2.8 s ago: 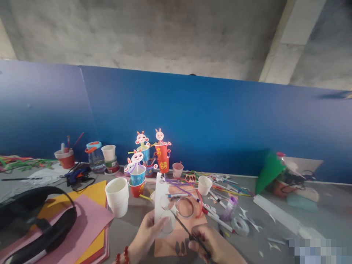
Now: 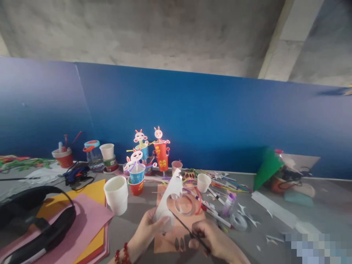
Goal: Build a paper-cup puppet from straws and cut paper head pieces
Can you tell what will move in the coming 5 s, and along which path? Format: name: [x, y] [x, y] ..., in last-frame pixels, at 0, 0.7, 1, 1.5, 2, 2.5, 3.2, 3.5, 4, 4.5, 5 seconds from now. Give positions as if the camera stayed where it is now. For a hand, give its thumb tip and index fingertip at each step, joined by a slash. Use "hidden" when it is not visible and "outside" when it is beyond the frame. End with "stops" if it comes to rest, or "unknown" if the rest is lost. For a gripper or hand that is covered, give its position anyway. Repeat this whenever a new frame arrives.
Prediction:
white paper sheet with round cutout: [168, 202] [175, 205] [174, 206] [178, 210] stops
black-handled scissors: [191, 232] [188, 234] [187, 231] [189, 231] [187, 230] [187, 229] [184, 231] stops
left hand: [170, 216]/[169, 219] [177, 224]/[174, 223] [175, 223]/[174, 218] [175, 224]/[172, 221] [176, 222]/[173, 224] [172, 218]/[168, 215] [170, 217]/[170, 210] stops
right hand: [187, 245]/[202, 245] [184, 250]/[194, 244] [182, 247]/[194, 241] [182, 246]/[191, 239] [181, 242]/[188, 242] [181, 241]/[191, 238] [179, 241]/[183, 247] [180, 237]/[182, 249] stops

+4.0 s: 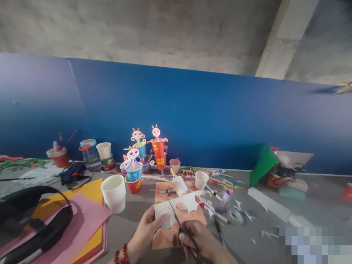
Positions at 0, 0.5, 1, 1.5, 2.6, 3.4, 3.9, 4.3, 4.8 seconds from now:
left hand: [169, 215]/[169, 209] [170, 214]/[170, 207] [169, 214]/[170, 206] [169, 215]/[170, 207] [168, 212]/[169, 207] [167, 210]/[169, 211] [170, 210]/[169, 217] [169, 211]/[170, 216] [169, 212]/[168, 219]
right hand: [177, 235]/[179, 245] [178, 235]/[177, 245] [178, 234]/[180, 245] [179, 235]/[183, 245] [178, 238]/[191, 242] [176, 234]/[182, 245] [174, 236]/[178, 245] stops

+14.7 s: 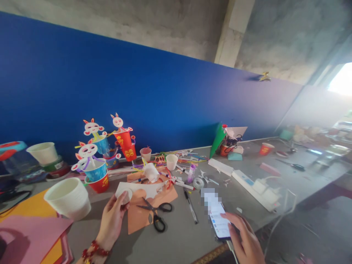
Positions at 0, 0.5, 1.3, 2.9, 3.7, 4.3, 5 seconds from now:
smartphone: [217, 216] [218, 216] [218, 216] [218, 215] [218, 217] [218, 217] [244, 200]
right hand: [230, 227]/[224, 217] [234, 226]/[228, 215] [229, 218]/[222, 209] [216, 226]/[229, 206] [216, 229]/[230, 209] [216, 230]/[229, 210] [245, 213]/[258, 197]

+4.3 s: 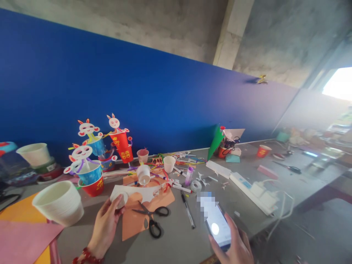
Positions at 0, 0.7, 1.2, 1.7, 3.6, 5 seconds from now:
smartphone: [216, 221] [242, 203] [244, 205] [244, 204] [244, 205] [243, 208]
right hand: [214, 234]/[227, 214] [243, 216]/[255, 200] [262, 233]/[259, 224] [266, 233]/[266, 221] [245, 223]/[264, 210] [218, 216]/[219, 208]

